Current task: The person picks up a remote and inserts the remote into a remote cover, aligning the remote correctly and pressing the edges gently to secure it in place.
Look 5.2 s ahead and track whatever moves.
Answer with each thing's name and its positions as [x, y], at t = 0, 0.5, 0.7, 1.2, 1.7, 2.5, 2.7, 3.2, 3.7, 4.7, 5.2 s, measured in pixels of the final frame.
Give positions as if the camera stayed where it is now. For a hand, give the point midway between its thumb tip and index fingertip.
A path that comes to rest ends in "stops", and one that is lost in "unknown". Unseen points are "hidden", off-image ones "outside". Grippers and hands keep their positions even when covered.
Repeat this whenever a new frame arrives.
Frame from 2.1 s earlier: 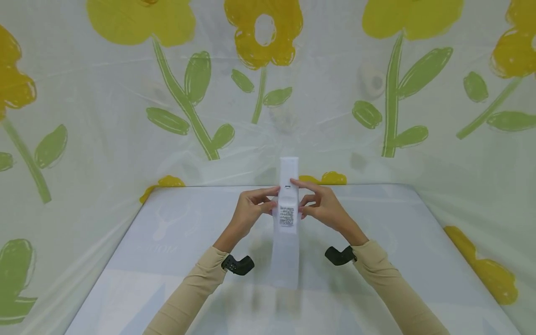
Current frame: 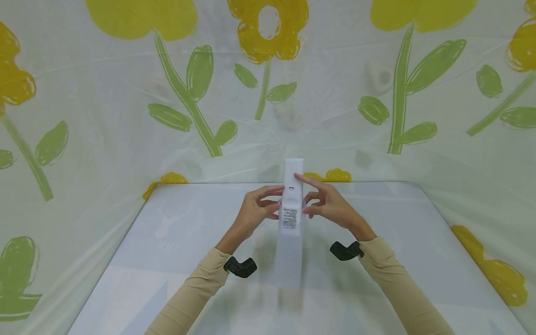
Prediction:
white remote control: [291, 196] [293, 197] [293, 198] [294, 199] [294, 201] [295, 204] [295, 204] [295, 205] [294, 208] stops

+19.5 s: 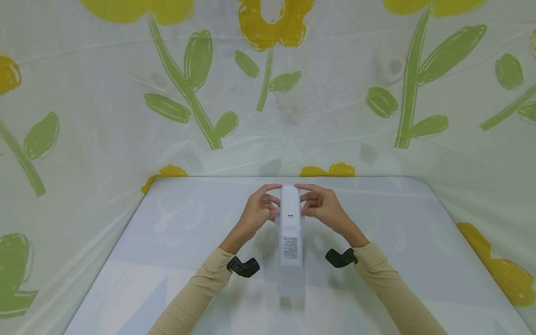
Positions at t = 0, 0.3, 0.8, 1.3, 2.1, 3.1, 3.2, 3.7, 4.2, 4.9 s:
translucent remote cover: [291, 247] [291, 246] [289, 243] [289, 243] [289, 242] [288, 241] [288, 241] [289, 241] [286, 236] [290, 234]

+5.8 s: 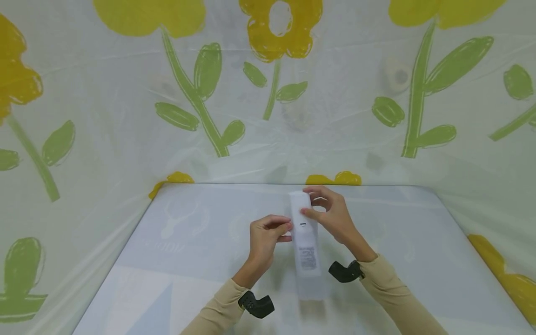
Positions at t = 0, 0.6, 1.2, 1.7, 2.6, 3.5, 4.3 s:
left hand: [290, 222] [290, 207] [292, 205] [292, 205] [292, 209] [289, 220] [294, 212]
right hand: [301, 201] [301, 203] [310, 217] [309, 222] [312, 202] [306, 208] [305, 208]

